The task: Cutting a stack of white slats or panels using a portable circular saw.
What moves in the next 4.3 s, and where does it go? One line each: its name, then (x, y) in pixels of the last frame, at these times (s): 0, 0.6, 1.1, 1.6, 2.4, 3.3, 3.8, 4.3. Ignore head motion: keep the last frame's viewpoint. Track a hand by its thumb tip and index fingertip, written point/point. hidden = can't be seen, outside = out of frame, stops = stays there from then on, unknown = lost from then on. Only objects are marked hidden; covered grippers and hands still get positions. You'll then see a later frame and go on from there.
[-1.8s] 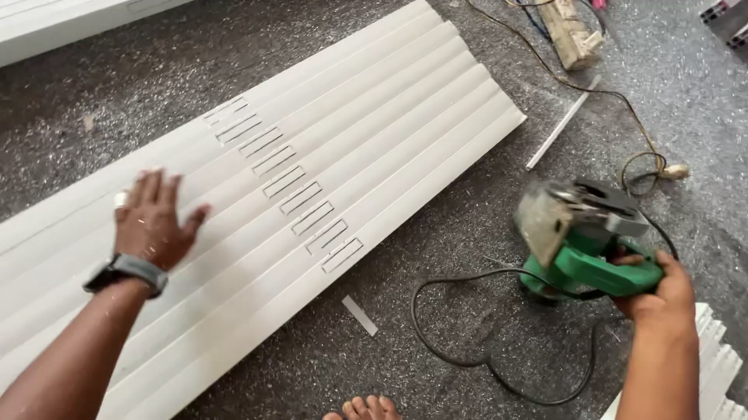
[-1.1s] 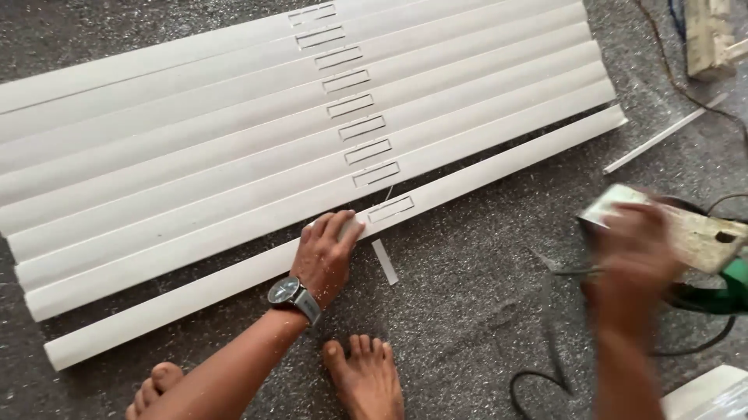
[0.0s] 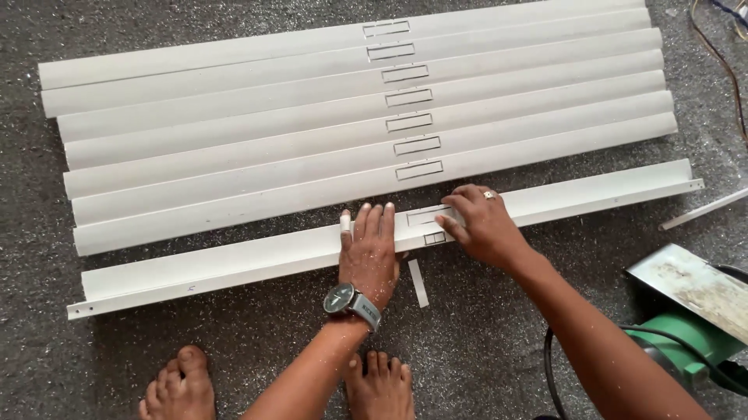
white slat: (380, 177) (378, 186) (387, 219) (386, 212) stops
white slat: (378, 152) (378, 152) (378, 152) (381, 188) (385, 199) stops
white slat: (369, 127) (369, 127) (369, 127) (369, 127) (376, 176) (383, 185) stops
white slat: (369, 103) (369, 103) (369, 103) (369, 103) (369, 103) (378, 158) (388, 170) (388, 170)
white slat: (366, 78) (366, 78) (366, 78) (366, 78) (366, 78) (366, 78) (366, 78) (381, 148)
left hand: (391, 257)/(389, 201) (398, 246)/(390, 216) (407, 255)/(378, 210) (408, 245)/(376, 196) (413, 244)/(369, 177) (406, 244)/(367, 172) (415, 244)/(372, 181) (397, 244)/(374, 175)
right hand: (435, 223)/(445, 205) (432, 192)/(442, 162) (453, 155)/(468, 169) (421, 172)/(428, 151) (429, 156)/(433, 142) (429, 137)/(433, 138) (431, 73)/(439, 42) (437, 142)/(439, 133)

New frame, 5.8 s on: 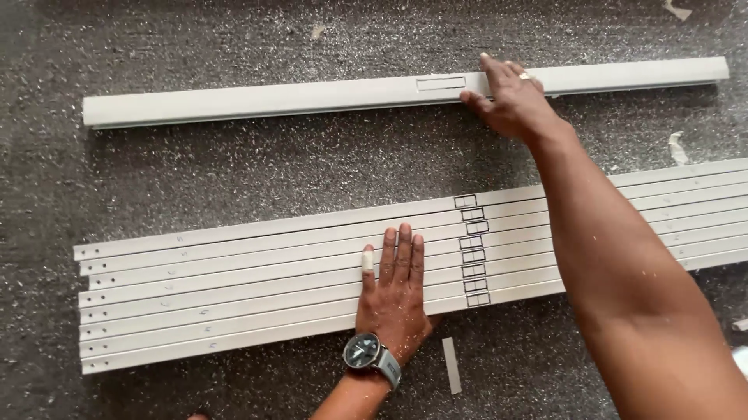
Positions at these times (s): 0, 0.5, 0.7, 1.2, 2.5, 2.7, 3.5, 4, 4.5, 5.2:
white slat: (428, 307) (428, 307) (428, 307) outside outside outside outside outside outside outside
white slat: (427, 293) (427, 293) (427, 293) outside outside outside outside outside outside outside
white slat: (425, 278) (425, 278) (425, 278) (435, 403) outside outside outside outside outside outside
white slat: (424, 264) (424, 264) (424, 264) (439, 389) outside outside outside outside outside outside
white slat: (422, 250) (422, 250) (422, 250) (437, 373) outside outside outside outside outside outside
white slat: (429, 234) (429, 234) (429, 234) (446, 356) outside outside outside outside outside outside
white slat: (425, 222) (425, 222) (425, 222) (445, 343) outside outside outside (493, 417) (493, 417) outside
white slat: (418, 209) (418, 209) (418, 209) (437, 326) (406, 414) (396, 417) outside (463, 399) (463, 399) (403, 412)
white slat: (403, 89) (410, 185) (414, 187) (440, 315) (388, 403) (375, 406) (442, 409) (439, 380) (439, 380) (390, 392)
left hand: (420, 312)/(413, 236) (431, 319)/(412, 236) (434, 317)/(410, 232) (464, 372)/(424, 297) outside/(413, 368) outside/(397, 367) outside/(492, 373) outside outside outside/(448, 409)
right hand: (466, 88)/(486, 53) (481, 165)/(492, 172) (485, 171)/(499, 181) (521, 315)/(531, 276) (505, 415)/(525, 386) (507, 405)/(517, 373) outside outside outside outside

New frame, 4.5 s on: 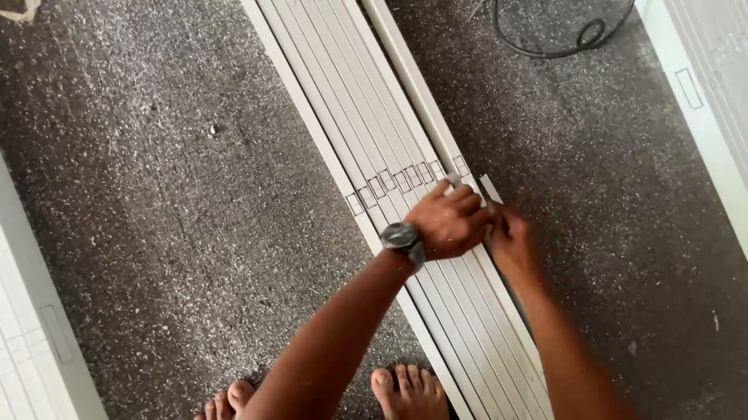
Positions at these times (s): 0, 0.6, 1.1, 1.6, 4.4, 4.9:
white slat: (479, 204) (468, 261) (520, 318) (572, 374) hidden hidden
white slat: (453, 208) (454, 260) (505, 321) (561, 387) hidden hidden
white slat: (439, 210) (444, 261) (495, 323) (551, 391) hidden hidden
white slat: (428, 213) (436, 263) (490, 330) (545, 399) hidden hidden
white slat: (416, 217) (426, 264) (479, 331) (535, 401) hidden hidden
white slat: (403, 217) (417, 266) (471, 333) (527, 404) hidden hidden
white slat: (392, 222) (407, 269) (462, 337) (518, 408) hidden hidden
white slat: (382, 231) (395, 272) (448, 338) (504, 407) hidden hidden
white slat: (370, 238) (382, 273) (434, 337) (489, 404) hidden hidden
left hand: (479, 229)/(470, 213) (417, 281)/(391, 250) unknown
right hand: (490, 219)/(490, 204) (444, 257)/(471, 241) unknown

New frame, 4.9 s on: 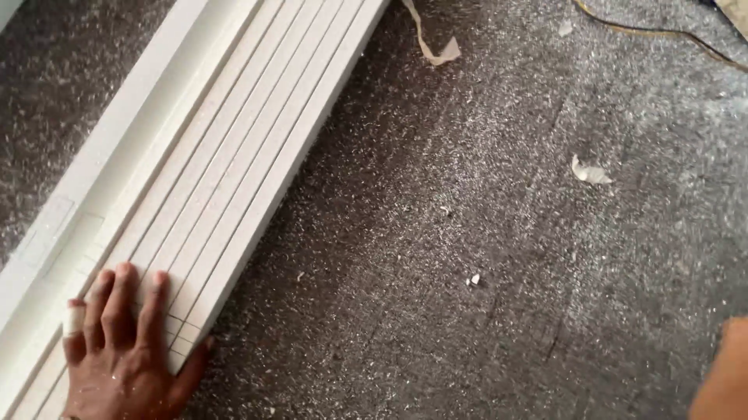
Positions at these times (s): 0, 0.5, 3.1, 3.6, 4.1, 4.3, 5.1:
green circular saw: hidden hidden hidden hidden (495, 238) outside outside
white slat: (173, 364) (173, 364) (173, 364) (173, 364) outside outside outside
left hand: (209, 347)/(154, 278) (204, 350)/(149, 282) outside outside outside outside outside

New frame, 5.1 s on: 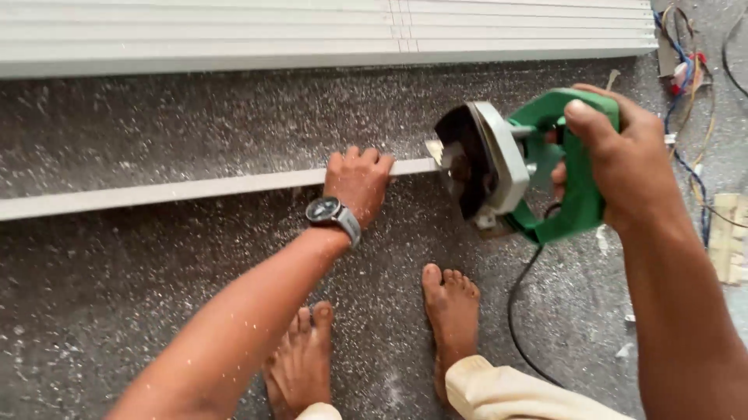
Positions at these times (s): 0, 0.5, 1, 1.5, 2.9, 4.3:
green circular saw: (526, 163) (516, 159) (519, 160) (552, 168) (581, 156) (576, 125)
white slat: (356, 47) (356, 47) (356, 47) (356, 47) (356, 47) (352, 82)
left hand: (391, 176)/(385, 168) (394, 179)/(388, 171) (394, 182)/(389, 172) (389, 182)/(389, 173) (400, 193)/(396, 183) (355, 93)/(363, 75)
right hand: (574, 110)/(565, 97) (560, 113)/(564, 89) (559, 117)/(563, 92) (604, 118)/(603, 95) (667, 101)/(648, 98) (618, 54)/(606, 75)

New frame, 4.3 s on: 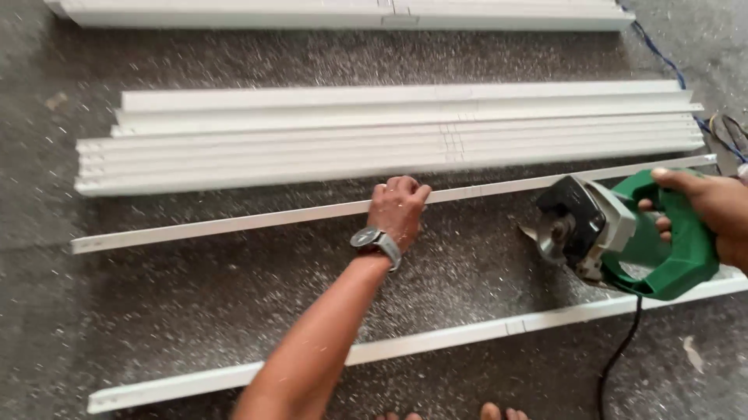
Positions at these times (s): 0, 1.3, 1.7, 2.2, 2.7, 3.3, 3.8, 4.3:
green circular saw: (625, 233) (559, 223) (564, 223) (591, 224) (578, 220) (596, 217) (596, 157) (592, 157)
white slat: (415, 199) (429, 228) (425, 228) (430, 228) (430, 230) (429, 232) (434, 261) (429, 268)
left hand: (416, 205)/(423, 190) (434, 230)/(431, 228) (439, 231)/(433, 226) (437, 234)/(431, 230) (439, 233)/(434, 228) (438, 234)/(435, 231) (433, 287)/(441, 244) (408, 144)/(401, 105)
right hand: (658, 175)/(649, 190) (595, 183)/(594, 168) (596, 186)/(594, 167) (628, 185)/(624, 170) (614, 183)/(615, 163) (645, 170)/(640, 153) (628, 90)/(616, 99) (616, 94)/(605, 114)

